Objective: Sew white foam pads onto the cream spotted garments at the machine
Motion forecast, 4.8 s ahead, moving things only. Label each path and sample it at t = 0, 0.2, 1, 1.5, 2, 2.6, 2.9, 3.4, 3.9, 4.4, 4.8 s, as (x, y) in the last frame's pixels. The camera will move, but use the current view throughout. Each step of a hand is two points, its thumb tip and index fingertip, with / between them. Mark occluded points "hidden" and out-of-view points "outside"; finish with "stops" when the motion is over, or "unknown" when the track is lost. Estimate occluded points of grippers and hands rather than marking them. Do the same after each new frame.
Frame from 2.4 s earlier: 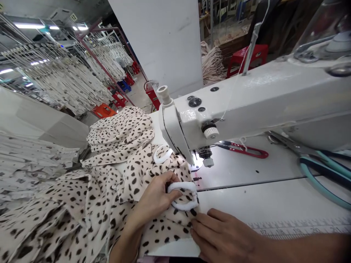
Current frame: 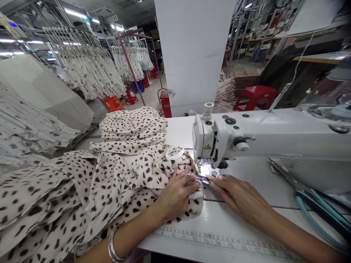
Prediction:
cream spotted garment: (159, 179) (158, 181) (160, 196) (162, 189) (163, 182) (164, 173) (163, 174) stops
white foam ring pad: (193, 187) (191, 192) (196, 214) (198, 200) (199, 194) (196, 179) (195, 180) (195, 182) stops
white foam ring pad: (175, 153) (170, 158) (177, 168) (180, 161) (182, 156) (180, 149) stops
red thread snips: (208, 181) (217, 176) (213, 184) (215, 180) (213, 179) (230, 169) (228, 174) (214, 179) stops
left hand: (187, 190)/(201, 187) (182, 195)/(196, 187) (198, 228)/(204, 209) (189, 203)/(204, 196) (193, 196)/(206, 191) (193, 180)/(204, 179) (190, 182)/(204, 181) (187, 183)/(200, 182) stops
right hand: (215, 185)/(206, 179) (222, 178)/(217, 182) (220, 188)/(211, 182) (223, 179)/(218, 178) (221, 181)/(219, 185) (229, 171)/(224, 170) (229, 178)/(224, 174) (221, 182)/(217, 182) (222, 178)/(218, 181) (220, 178)/(217, 181) (219, 180)/(217, 184)

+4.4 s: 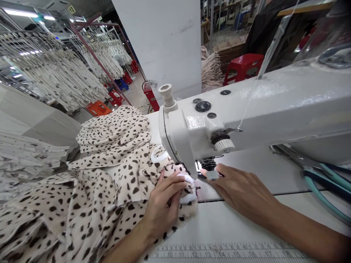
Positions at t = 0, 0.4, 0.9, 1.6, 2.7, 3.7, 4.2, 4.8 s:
cream spotted garment: (147, 186) (148, 189) (147, 187) (146, 184) (141, 189) (143, 195) (155, 202) (161, 206)
white foam ring pad: (185, 188) (185, 189) (185, 188) (185, 180) (183, 180) (180, 174) (181, 172) (179, 170)
red thread snips: (205, 178) (205, 180) (202, 185) (201, 178) (205, 178) (223, 162) (221, 162) (210, 176)
left hand: (178, 190)/(189, 186) (179, 190)/(190, 188) (181, 192)/(190, 187) (182, 183)/(190, 182) (187, 195)/(197, 185) (180, 216)/(180, 205) (191, 206)/(194, 210) (187, 183)/(191, 178)
right hand: (213, 178)/(211, 179) (212, 180)/(212, 182) (218, 187)/(210, 184) (210, 181)/(219, 188) (214, 179)/(211, 181) (229, 164)/(221, 156) (228, 164)/(224, 161) (217, 179)/(218, 179)

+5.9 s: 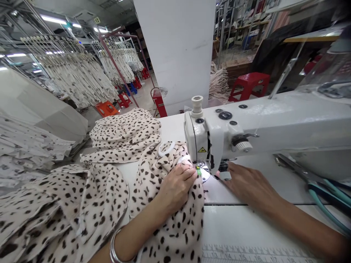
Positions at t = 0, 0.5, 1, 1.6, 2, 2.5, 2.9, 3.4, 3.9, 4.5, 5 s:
cream spotted garment: (170, 201) (170, 203) (168, 216) (158, 251) outside hidden hidden hidden hidden hidden hidden
white foam ring pad: (186, 165) (185, 164) (185, 164) (181, 171) (194, 220) (191, 232) outside outside outside outside outside
white foam ring pad: (166, 148) (166, 148) (166, 148) (166, 148) (164, 181) (160, 222) hidden hidden hidden hidden hidden
red thread snips: (219, 176) (227, 166) (226, 163) (226, 163) (237, 169) stops
left hand: (192, 179)/(200, 175) (189, 178)/(199, 175) (188, 179)/(200, 176) (184, 197)/(192, 182) (167, 206)/(170, 187) (174, 202)/(169, 194) (186, 221)/(183, 222) outside unknown
right hand: (223, 170)/(230, 181) (231, 166)/(224, 163) (231, 167)/(223, 162) (230, 168)/(223, 160) (225, 201)/(221, 191) (196, 255)/(191, 224) outside/(184, 236) outside unknown

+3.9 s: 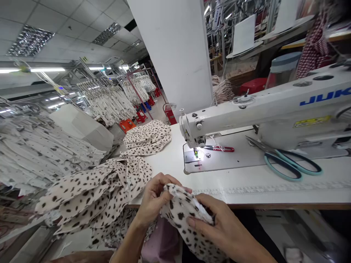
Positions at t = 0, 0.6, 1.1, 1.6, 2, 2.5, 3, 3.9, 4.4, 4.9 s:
cream spotted garment: (186, 219) (223, 224) (253, 252) (194, 232) (86, 150) (118, 181) (115, 190) (116, 190) (122, 177) (122, 177)
white foam ring pad: (204, 212) (243, 233) (266, 251) hidden hidden hidden hidden hidden hidden hidden
loose pile of spotted garments: (93, 190) (93, 190) (93, 190) (93, 190) (93, 190) (114, 189) (120, 197) (115, 198) (107, 198) (100, 198)
flat stack of spotted garments: (147, 138) (147, 138) (147, 138) (147, 138) (147, 138) (147, 138) (147, 138) (147, 138) (145, 143) (147, 152)
left hand: (171, 189)/(170, 189) (209, 204)/(199, 200) (247, 225)/(238, 216) (167, 175)/(165, 187) (22, 154)/(16, 148) (135, 188)/(135, 186) (105, 191)/(99, 189) (111, 189)/(111, 187) (103, 178)/(101, 177) (151, 166)/(146, 148)
right hand: (191, 217)/(191, 203) (242, 231)/(238, 221) (249, 244)/(246, 233) (199, 231)/(191, 212) (145, 186)/(149, 180) (132, 168)/(133, 159) (113, 195)/(114, 186) (110, 189)/(113, 181) (144, 148)/(145, 142) (146, 136)/(148, 133)

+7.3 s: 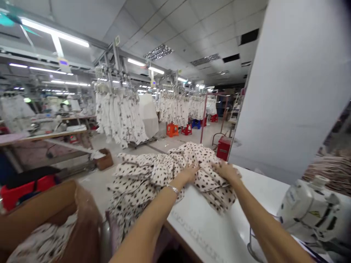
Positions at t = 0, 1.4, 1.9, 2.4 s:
flat stack of spotted garments: (206, 174) (195, 192) hidden hidden
left hand: (201, 178)/(202, 170) outside outside unknown

